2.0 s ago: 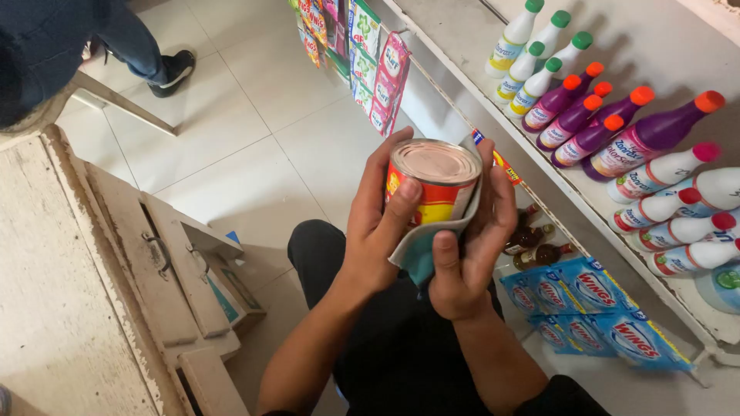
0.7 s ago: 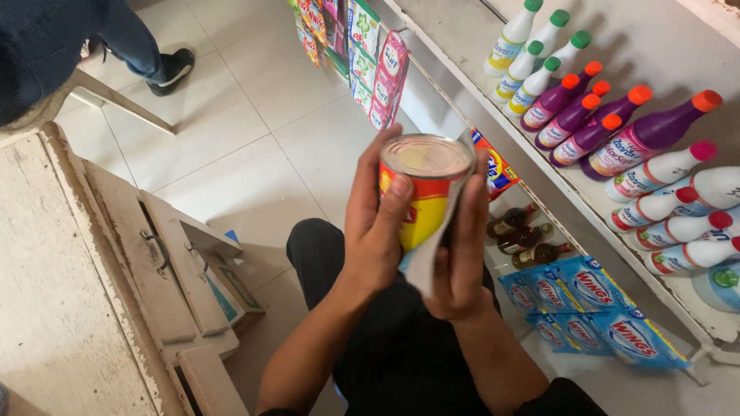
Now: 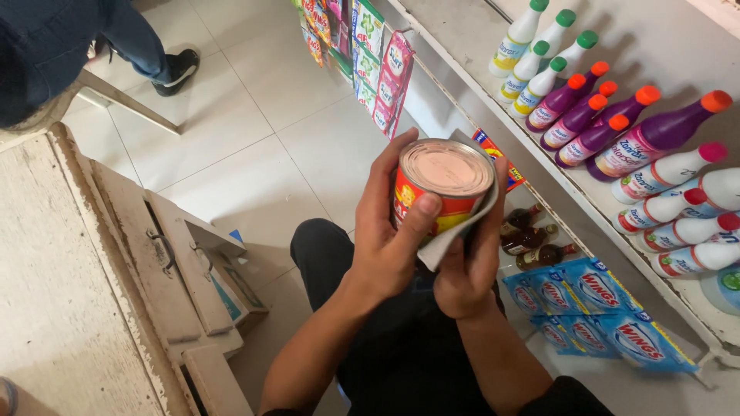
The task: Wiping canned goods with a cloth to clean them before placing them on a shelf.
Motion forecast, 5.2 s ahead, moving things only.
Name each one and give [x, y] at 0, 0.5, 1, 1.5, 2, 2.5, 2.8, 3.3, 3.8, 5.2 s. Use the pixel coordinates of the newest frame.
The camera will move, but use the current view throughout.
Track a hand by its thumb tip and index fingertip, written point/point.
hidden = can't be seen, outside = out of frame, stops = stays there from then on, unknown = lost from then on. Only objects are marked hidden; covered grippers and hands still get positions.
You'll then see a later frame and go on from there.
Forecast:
red and yellow tin can: [442, 190] [449, 191] [463, 197] [466, 199] [398, 181] [461, 213] [420, 203] [479, 216] [477, 195] [422, 193]
teal and grey cloth: [456, 237] [466, 234] [478, 234] [496, 224] [422, 241] [507, 225] [459, 245] [524, 238] [511, 232] [465, 213]
left hand: [435, 203]/[412, 133] [451, 204]/[423, 133] [469, 216]/[437, 144] [468, 215]/[437, 145] [344, 178]/[345, 129] [486, 239]/[445, 148] [402, 221]/[386, 132] [484, 251]/[455, 147] [498, 220]/[451, 139] [455, 225]/[412, 157]
right hand: [449, 232]/[501, 166] [457, 232]/[505, 161] [510, 214]/[490, 174] [489, 228]/[525, 176] [425, 244]/[447, 171] [513, 226]/[519, 167] [470, 242]/[465, 183] [540, 220]/[533, 167] [520, 229]/[544, 162] [453, 270]/[435, 204]

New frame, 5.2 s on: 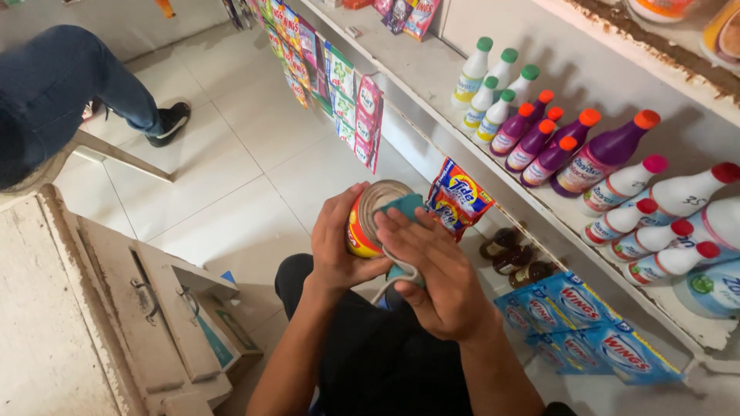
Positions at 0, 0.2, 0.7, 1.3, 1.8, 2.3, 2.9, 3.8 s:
red and yellow tin can: [372, 220] [378, 233] [386, 230] [385, 211] [356, 235] [342, 266] [346, 269] [328, 273]
teal and grey cloth: [402, 237] [407, 247] [418, 237] [435, 215] [391, 230] [381, 260] [367, 236] [347, 273]
left hand: [407, 248]/[359, 186] [412, 257]/[373, 205] [421, 256]/[384, 198] [398, 224]/[368, 187] [382, 243]/[328, 225] [362, 272]/[300, 263] [390, 284]/[306, 259] [305, 296]/[293, 253]
right hand: [392, 292]/[375, 229] [403, 265]/[398, 215] [419, 253]/[413, 215] [456, 226]/[433, 192] [395, 242]/[370, 200] [375, 277]/[358, 230] [375, 249]/[346, 226] [353, 271]/[337, 234]

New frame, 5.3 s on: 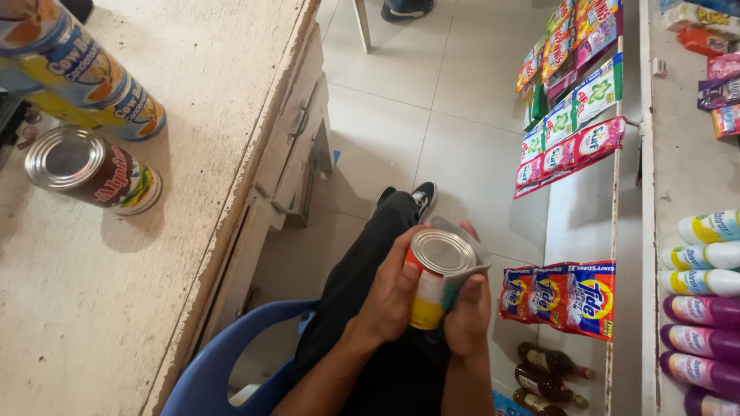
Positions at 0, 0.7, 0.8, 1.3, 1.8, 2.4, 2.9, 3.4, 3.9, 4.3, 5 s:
red and yellow tin can: [437, 275] [455, 236] [441, 227] [422, 219] [406, 197] [432, 219] [438, 225] [428, 225] [436, 229] [439, 242] [442, 243]
teal and grey cloth: [466, 272] [456, 269] [444, 265] [423, 261] [409, 235] [432, 253] [432, 257] [425, 259] [439, 245] [455, 252] [462, 245]
left hand: [414, 266]/[429, 226] [433, 230]/[443, 200] [422, 219]/[430, 190] [403, 215]/[415, 184] [387, 194]/[394, 168] [420, 219]/[422, 188] [424, 222]/[428, 193] [415, 222]/[418, 194] [430, 233]/[432, 207] [433, 239]/[439, 208] [435, 237]/[439, 217]
right hand: [483, 278]/[465, 227] [456, 268]/[498, 226] [440, 264]/[478, 224] [424, 254]/[461, 218] [396, 245]/[441, 201] [449, 245]/[479, 208] [430, 247]/[482, 211] [429, 247]/[469, 208] [442, 232]/[491, 199] [477, 238]/[478, 196] [486, 233]/[483, 197]

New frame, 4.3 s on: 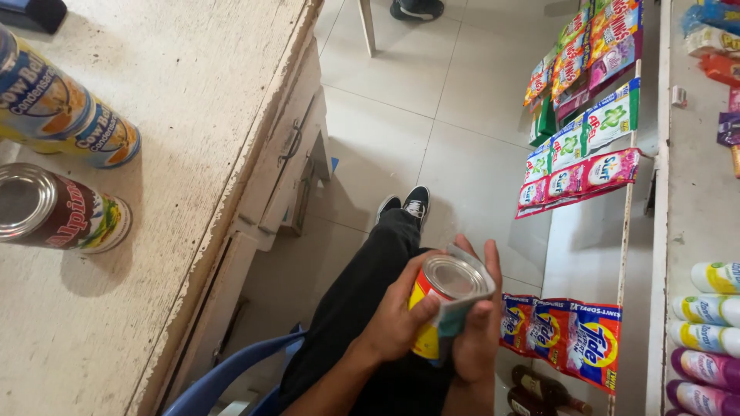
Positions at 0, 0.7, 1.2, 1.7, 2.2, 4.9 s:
red and yellow tin can: [445, 298] [448, 297] [460, 302] [435, 273] [445, 281] [474, 301]
teal and grey cloth: [462, 311] [470, 303] [482, 314] [434, 309] [439, 329] [472, 325]
left hand: [438, 300]/[445, 256] [440, 290]/[445, 262] [444, 286]/[459, 264] [403, 258]/[427, 244] [443, 286]/[444, 246] unknown
right hand: [489, 304]/[489, 243] [498, 298]/[494, 244] [517, 299]/[495, 243] [446, 292]/[476, 248] [465, 318]/[488, 269] [492, 315]/[510, 255]

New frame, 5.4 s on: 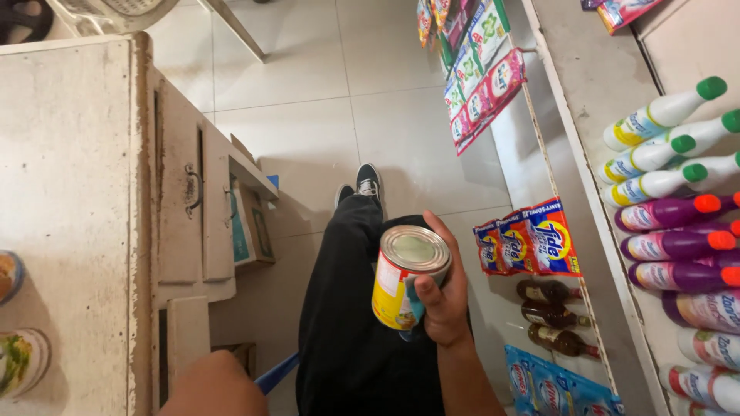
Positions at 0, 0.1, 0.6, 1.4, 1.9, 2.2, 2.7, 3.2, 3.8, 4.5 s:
red and yellow tin can: [408, 275] [408, 275] [413, 276] [381, 271] [385, 275] [380, 267] [398, 274] [399, 275] [399, 260] [411, 265]
teal and grey cloth: [416, 300] [415, 301] [425, 301] [403, 293] [404, 303] [391, 303] [422, 288] [398, 308] [414, 274] [422, 286]
right hand: [418, 286]/[428, 215] [420, 287]/[429, 216] [432, 280]/[435, 218] [409, 288]/[421, 219] [437, 283]/[425, 209] [375, 288]/[414, 225] [399, 275]/[424, 219] [406, 289]/[437, 219] [409, 262]/[433, 217] [411, 280]/[431, 221]

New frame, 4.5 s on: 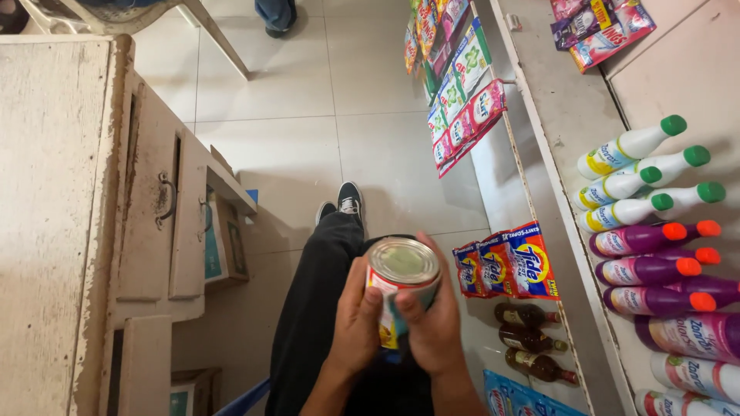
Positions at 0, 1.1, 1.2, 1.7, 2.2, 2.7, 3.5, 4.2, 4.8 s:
red and yellow tin can: [400, 283] [438, 241] [451, 230] [487, 216] [445, 218] [396, 236] [413, 254] [447, 257] [424, 243]
teal and grey cloth: [410, 305] [452, 269] [465, 265] [497, 246] [453, 248] [411, 253] [428, 279] [474, 272] [436, 278]
left hand: [379, 287]/[388, 254] [411, 239]/[426, 220] [432, 228]/[436, 205] [485, 223]/[478, 195] [443, 227]/[437, 191] [393, 242]/[388, 208] [410, 255]/[408, 225] [437, 278]/[433, 219] [440, 267]/[408, 210]
right hand: [400, 298]/[420, 240] [434, 257]/[455, 210] [448, 252]/[463, 215] [502, 233]/[511, 208] [470, 227]/[477, 200] [420, 228]/[426, 193] [442, 253]/[443, 223] [503, 245]/[475, 213] [447, 250]/[449, 228]

